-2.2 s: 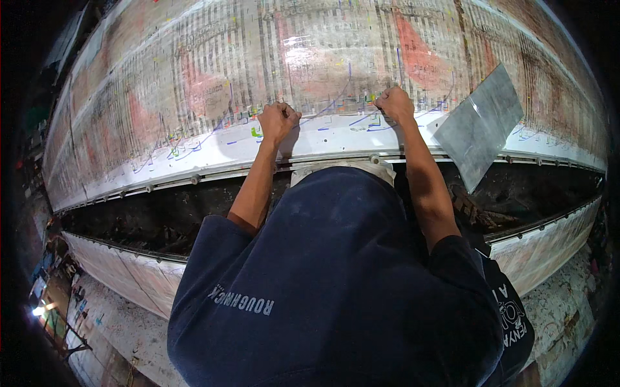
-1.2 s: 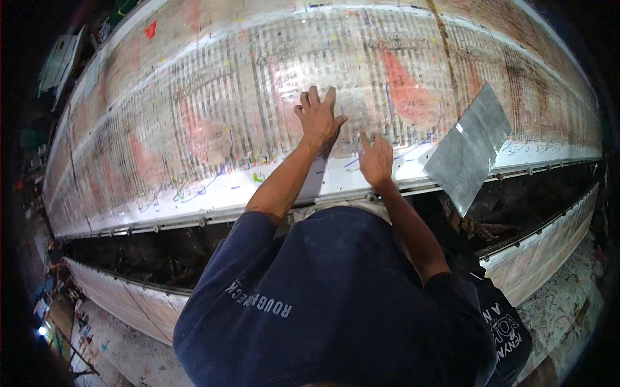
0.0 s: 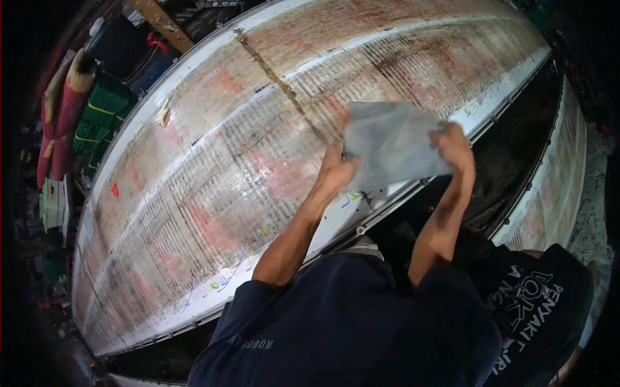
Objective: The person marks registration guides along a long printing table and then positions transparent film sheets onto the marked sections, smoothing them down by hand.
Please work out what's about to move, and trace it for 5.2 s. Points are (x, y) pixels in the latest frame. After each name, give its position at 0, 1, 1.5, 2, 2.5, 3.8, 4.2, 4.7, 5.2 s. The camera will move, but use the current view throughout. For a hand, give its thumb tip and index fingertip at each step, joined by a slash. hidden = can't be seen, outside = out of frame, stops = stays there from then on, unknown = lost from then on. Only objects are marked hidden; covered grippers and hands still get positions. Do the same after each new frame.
stack of transparent film sheets: (395, 143) (405, 125) (406, 125) (405, 122) (408, 123) (402, 122) (391, 133) stops
single transparent film sheet: hidden hidden hidden hidden hidden (404, 1) (320, 168) (312, 183) (307, 191)
left hand: (364, 163)/(359, 146) (378, 179)/(366, 158) (373, 175)/(369, 164) (369, 175)/(369, 168) (372, 176)/(372, 167) (375, 152)/(372, 158) (296, 167)/(299, 165) (279, 209)/(279, 211) (285, 220)/(279, 224)
right hand: (429, 134)/(433, 135) (420, 173)/(432, 168) (377, 158)/(382, 159) (371, 159)/(385, 158) (374, 159)/(383, 158) outside (337, 161)/(339, 156) (338, 182)/(339, 181) (340, 187)/(347, 183)

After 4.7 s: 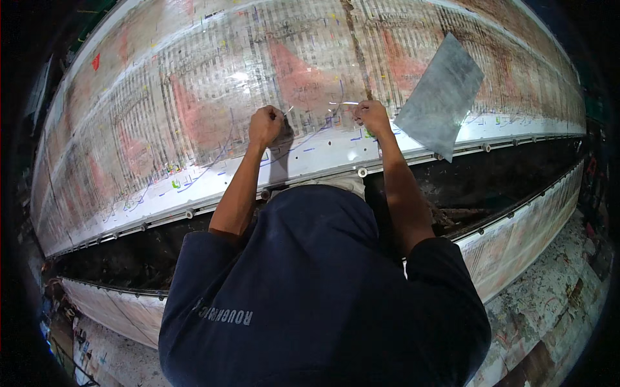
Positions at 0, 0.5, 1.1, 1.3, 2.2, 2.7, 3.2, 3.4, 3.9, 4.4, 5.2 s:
stack of transparent film sheets: (441, 97) (441, 97) (441, 97) (441, 97) (441, 97) (447, 95) (467, 90) (495, 99) (569, 93) (515, 91) (510, 85)
single transparent film sheet: (320, 102) (311, 108) (314, 107) (313, 108) (319, 103) (307, 103) hidden hidden hidden hidden hidden
left hand: (277, 117)/(276, 119) (279, 130)/(270, 134) (280, 131)/(272, 135) (281, 132)/(272, 135) (313, 130)/(300, 117) (299, 134)/(279, 118) (408, 87)/(392, 93) (440, 94)/(431, 80) (541, 66)/(538, 48) (471, 93)/(471, 78) (470, 89)/(462, 94)
right hand: (352, 111)/(353, 112) (351, 117)/(360, 116) (351, 117)/(360, 116) (351, 117)/(360, 116) (356, 118)/(362, 108) (445, 146)/(451, 147) (457, 135)/(457, 134) (495, 129)/(491, 118) (568, 112)/(567, 99) (495, 125)/(496, 122) (472, 96)/(470, 98)

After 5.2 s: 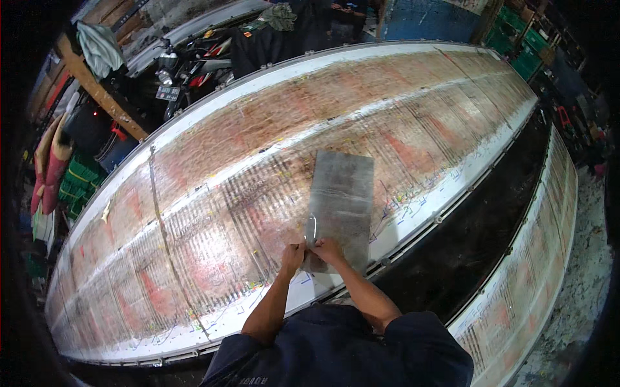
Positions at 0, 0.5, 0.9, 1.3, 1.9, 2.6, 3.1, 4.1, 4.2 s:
left hand: (304, 243)/(304, 250) (303, 244)/(309, 251) (306, 245)/(307, 251) (309, 252)/(311, 249) (309, 256)/(312, 251) (312, 265)/(315, 254) (311, 264)/(313, 256) (302, 260)/(306, 266) (304, 260)/(306, 265)
right hand: (311, 248)/(316, 248) (312, 250)/(317, 251) (312, 248)/(314, 248) (310, 242)/(315, 246) (310, 242)/(317, 248) (313, 211)/(320, 217) (315, 214)/(318, 217) (310, 262)/(312, 263) (311, 262)/(313, 262)

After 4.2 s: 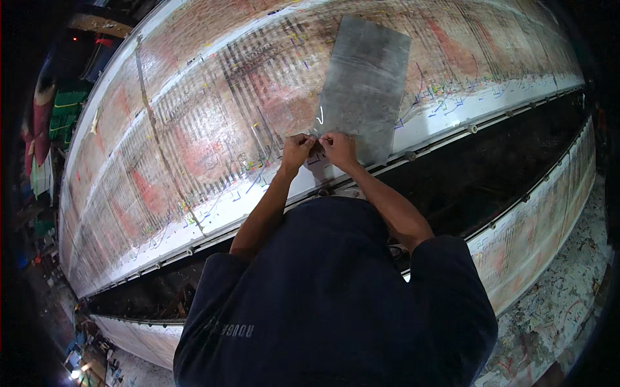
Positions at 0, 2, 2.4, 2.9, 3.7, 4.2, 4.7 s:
single transparent film sheet: hidden outside (285, 123) (214, 157) (214, 177) stops
left hand: (314, 137)/(315, 144) (249, 18)/(310, 21) (258, 107)/(258, 103) (187, 158)/(188, 155) (194, 197)/(193, 199) stops

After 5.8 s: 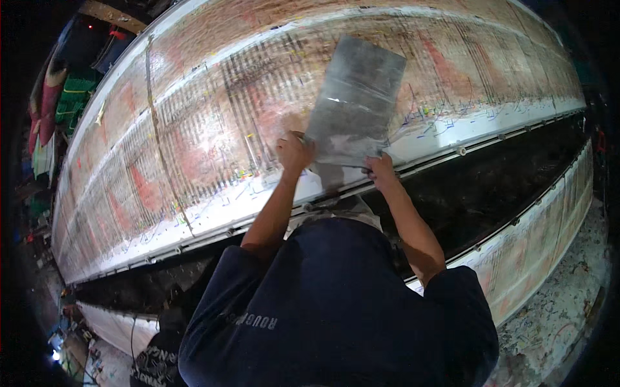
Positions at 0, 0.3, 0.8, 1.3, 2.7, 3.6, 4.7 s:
stack of transparent film sheets: (355, 104) (393, 94) (442, 104) (430, 115) (428, 110) (421, 117) (421, 117)
single transparent film sheet: hidden hidden hidden hidden hidden (436, 60) (265, 138)
left hand: (307, 142)/(297, 134) (346, 109)/(338, 94) (404, 118)/(399, 95) (371, 129)/(376, 136) (386, 135)/(386, 139) (406, 71)/(414, 82) (235, 149)/(233, 148)
right hand: (367, 158)/(373, 151) (427, 118)/(431, 97) (450, 143)/(462, 130) (398, 158)/(399, 147) (394, 143)/(393, 145) (474, 32)/(471, 29) (300, 141)/(303, 139)

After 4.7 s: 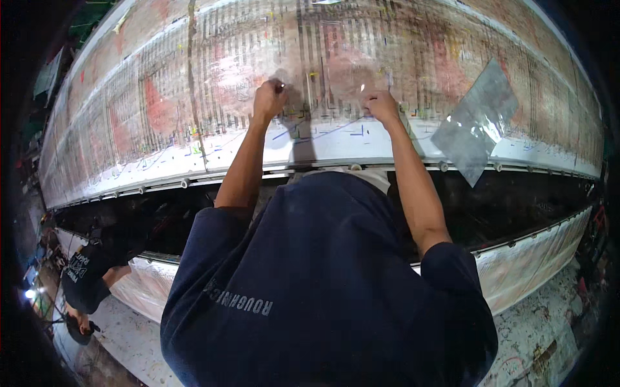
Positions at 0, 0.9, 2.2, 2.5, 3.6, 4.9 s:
stack of transparent film sheets: (476, 122) (476, 122) (476, 122) (476, 122) (509, 110) (515, 124)
single transparent film sheet: (325, 82) (324, 97) (328, 98) (333, 87) hidden hidden
left hand: (287, 83)/(283, 82) (287, 107)/(278, 106) (292, 106)/(279, 95) (330, 89)/(315, 63) (491, 115)/(479, 99) (491, 126)/(485, 131)
right hand: (360, 99)/(362, 98) (362, 120)/(366, 117) (365, 120)/(370, 108) (362, 120)/(359, 97) (537, 142)/(535, 132) (503, 170)/(508, 160)

